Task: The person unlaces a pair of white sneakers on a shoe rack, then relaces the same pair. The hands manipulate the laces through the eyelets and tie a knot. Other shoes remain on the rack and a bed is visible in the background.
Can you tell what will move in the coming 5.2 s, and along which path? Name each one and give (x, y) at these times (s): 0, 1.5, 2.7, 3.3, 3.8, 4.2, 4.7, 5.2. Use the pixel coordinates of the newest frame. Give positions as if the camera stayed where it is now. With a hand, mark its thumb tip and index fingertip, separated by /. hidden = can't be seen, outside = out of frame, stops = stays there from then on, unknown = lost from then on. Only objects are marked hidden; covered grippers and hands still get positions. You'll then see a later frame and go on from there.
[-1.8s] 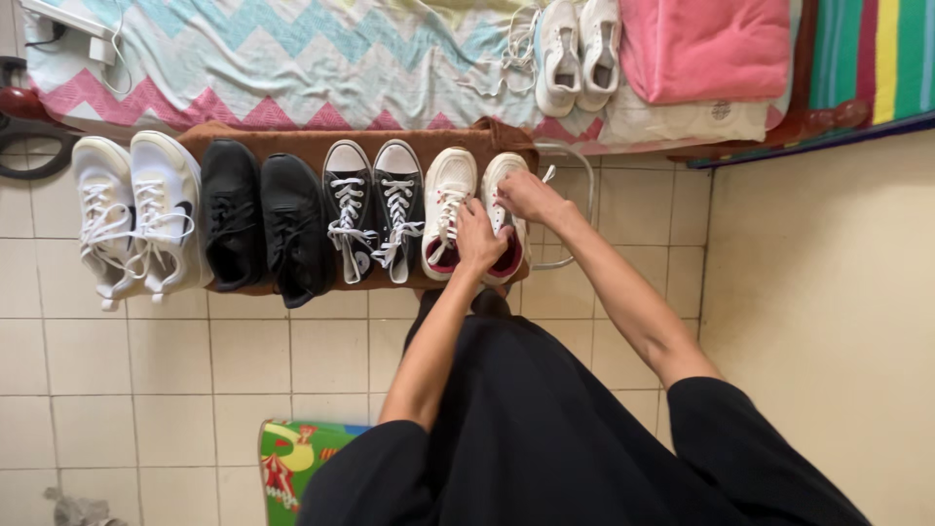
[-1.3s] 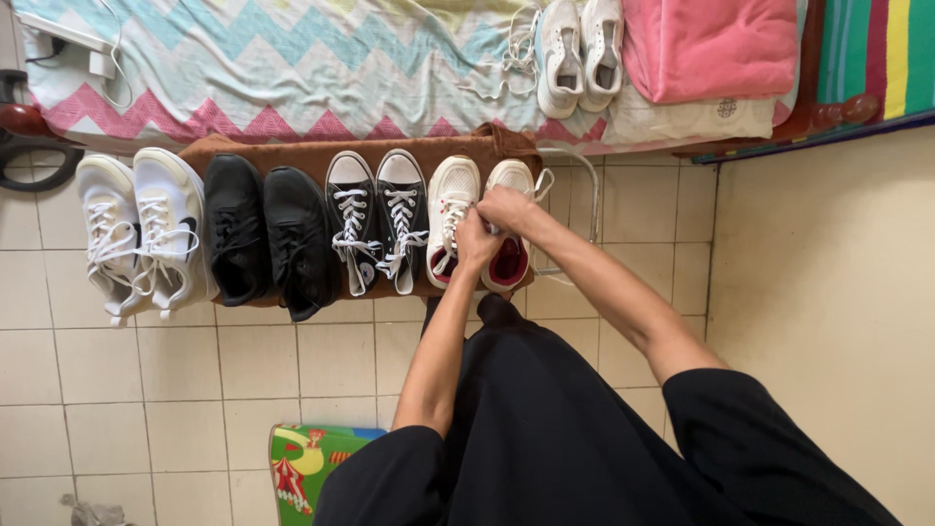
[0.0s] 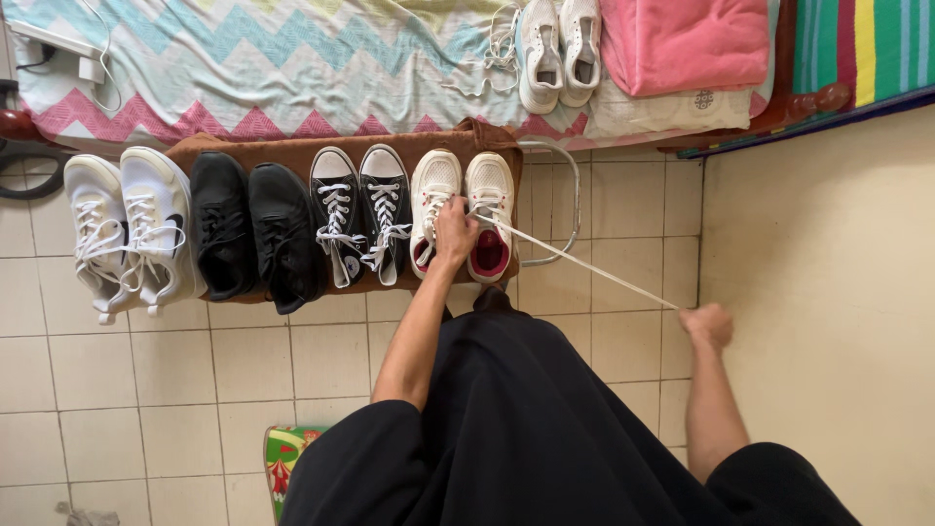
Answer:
white shoelace: (562, 254) (485, 203) (482, 208) (481, 212) (483, 251) (481, 213) (547, 177) (509, 212)
left hand: (468, 218)/(464, 201) (475, 207)/(468, 207) (480, 215)/(476, 213) (471, 223)/(462, 211) (468, 197)/(465, 204) (330, 145)/(340, 151) (390, 187)/(389, 182) (491, 223)/(491, 212)
right hand: (674, 310)/(690, 322) (485, 218)/(485, 208) (485, 216)/(486, 220) (489, 216)/(492, 218) (498, 224)/(502, 233) (513, 234)/(518, 240) (745, 83)/(738, 116) (536, 192)/(523, 204)

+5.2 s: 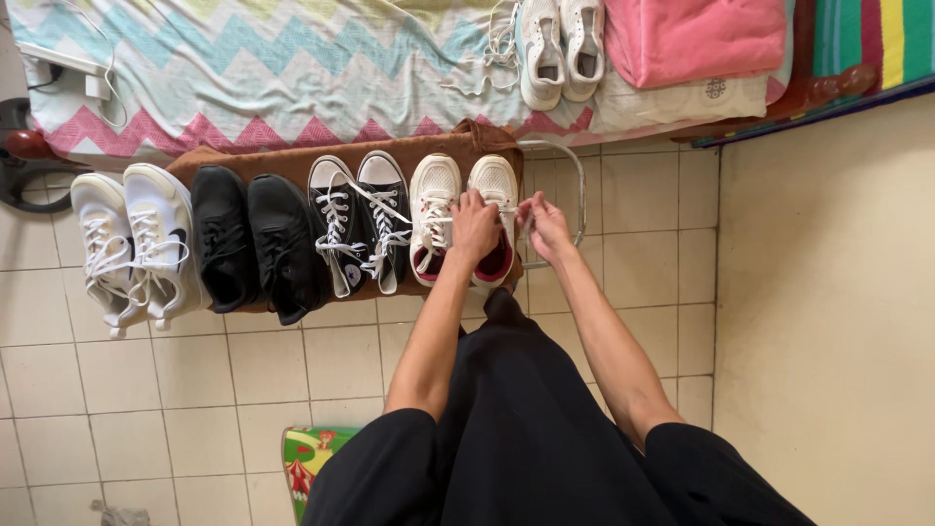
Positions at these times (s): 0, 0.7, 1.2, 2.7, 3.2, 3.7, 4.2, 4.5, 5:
white shoelace: (511, 213) (512, 206) (510, 207) (471, 179) (525, 211) (515, 209) (496, 212) (483, 216) (483, 221)
left hand: (493, 225)/(493, 214) (500, 224)/(499, 210) (499, 221)/(499, 209) (365, 82)/(367, 81) (501, 214)/(490, 181) (422, 137)/(417, 150) (571, 261)/(569, 253) (492, 235)/(464, 217) (486, 230)/(461, 215)
right hand: (539, 191)/(526, 204) (517, 213)/(522, 209) (514, 217)/(521, 214) (475, 222)/(484, 185) (591, 67)/(575, 95) (573, 85)/(571, 95) (497, 165)/(497, 161) (479, 211)/(485, 203) (482, 216)/(487, 208)

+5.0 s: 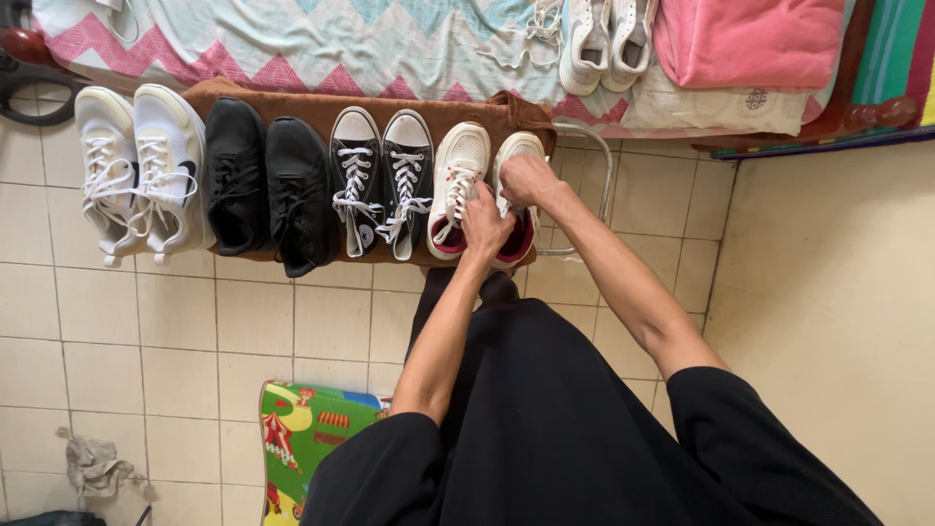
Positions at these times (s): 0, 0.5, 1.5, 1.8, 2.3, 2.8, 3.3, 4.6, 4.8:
white shoelace: (505, 202) (502, 191) (560, 207) (628, 221) (550, 246) (515, 202) (513, 203) (542, 182) (546, 188)
left hand: (510, 211)/(487, 191) (502, 203)/(478, 173) (488, 199)/(486, 193) (494, 202)/(493, 184) (526, 196)/(524, 198) (373, 108)/(380, 118) (469, 194)/(465, 176) (524, 186)/(514, 170) (517, 209)/(516, 206)
right hand: (506, 196)/(512, 189) (516, 201)/(488, 183) (639, 227)/(640, 225) (795, 256)/(801, 256) (647, 257)/(636, 247) (550, 224)/(545, 233) (519, 232)/(534, 229) (555, 189)/(546, 193) (541, 202)/(541, 196)

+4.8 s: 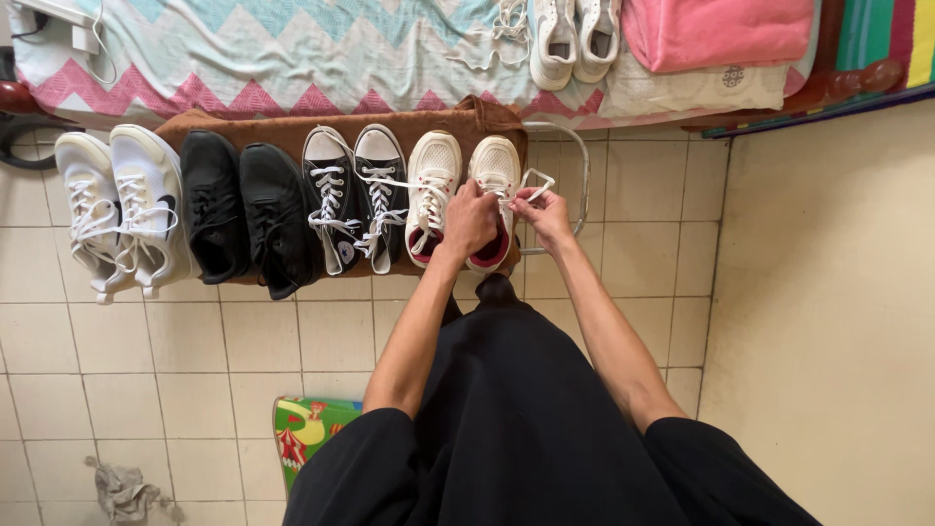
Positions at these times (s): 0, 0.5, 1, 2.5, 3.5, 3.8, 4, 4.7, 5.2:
white shoelace: (523, 187) (516, 196) (500, 202) (541, 201) (501, 209) (496, 189) (493, 190) (492, 197) (486, 207)
left hand: (493, 211)/(492, 207) (499, 217)/(497, 206) (480, 209)/(479, 208) (489, 238)/(478, 223) (607, 324)/(603, 311) (495, 218)/(476, 201) (481, 213)/(472, 203) (489, 230)/(481, 223) (489, 231)/(477, 226)
right hand: (519, 201)/(519, 195) (511, 203)/(518, 200) (502, 224)/(517, 216) (648, 94)/(624, 116) (518, 144)/(514, 142) (503, 192)/(510, 189) (492, 212)/(498, 205) (496, 190)/(495, 185) (480, 206)/(484, 199)

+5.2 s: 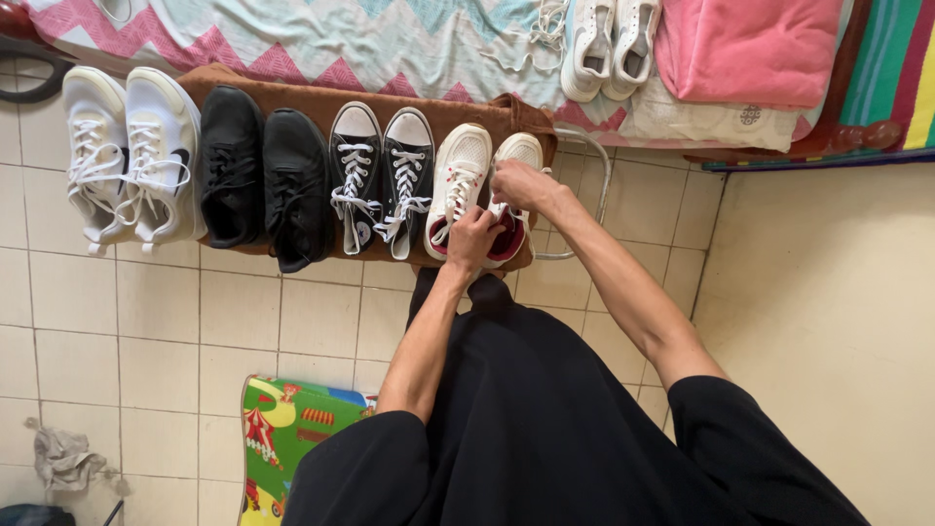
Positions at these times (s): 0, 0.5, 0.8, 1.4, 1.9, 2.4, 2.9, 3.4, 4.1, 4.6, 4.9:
white shoelace: (501, 205) (510, 186) (514, 177) (513, 186) (518, 187) (547, 270) (507, 226) (502, 223) (504, 200) stops
left hand: (502, 229)/(491, 222) (501, 220)/(491, 219) (496, 219)/(487, 217) (494, 218)/(490, 210) (489, 220)/(486, 214) (488, 221)/(480, 206) (490, 224)/(486, 208) (490, 225)/(485, 205) (495, 202)/(488, 198) (486, 207)/(484, 205) (490, 210)/(487, 207)
right hand: (496, 202)/(500, 195) (493, 201)/(494, 194) (490, 203)/(490, 200) (496, 212)/(495, 214) (496, 216)/(495, 216) (622, 338)/(627, 349) (530, 238)/(531, 232) (504, 208)/(506, 202) (499, 224)/(503, 212) stops

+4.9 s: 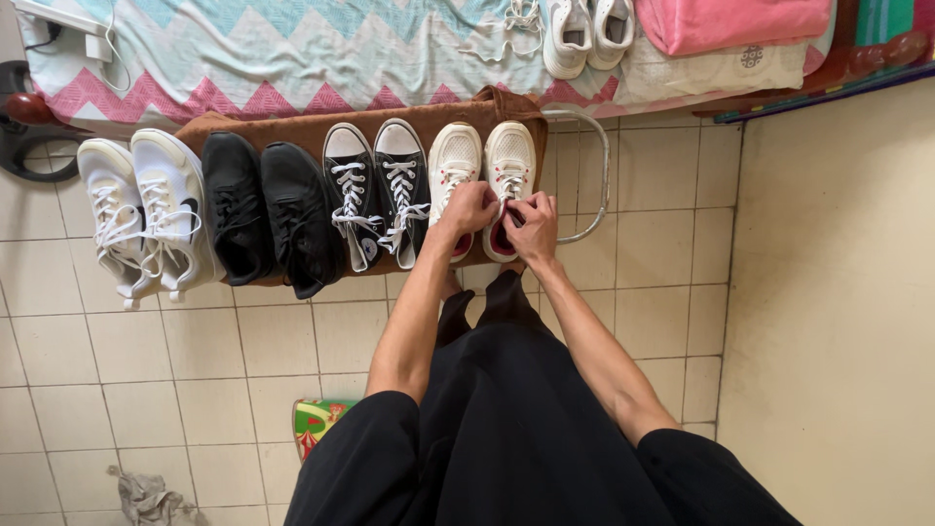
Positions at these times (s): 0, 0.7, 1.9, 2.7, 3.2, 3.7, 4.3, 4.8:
white shoelace: (507, 191) (509, 187) (506, 203) (472, 200) (516, 209) (589, 162) (532, 194) (524, 199)
left hand: (496, 204)/(493, 202) (498, 194)/(488, 199) (494, 217)/(495, 202) (359, 164)/(348, 160) (497, 217)/(501, 189) (488, 213)/(490, 184) (511, 213)/(508, 202) (510, 215)/(509, 199)
right hand: (505, 213)/(510, 202) (504, 210)/(507, 207) (515, 233)/(521, 234) (538, 234)/(538, 240) (522, 245)/(527, 244) (711, 116)/(696, 138) (538, 198)/(533, 198) (530, 202)/(532, 199)

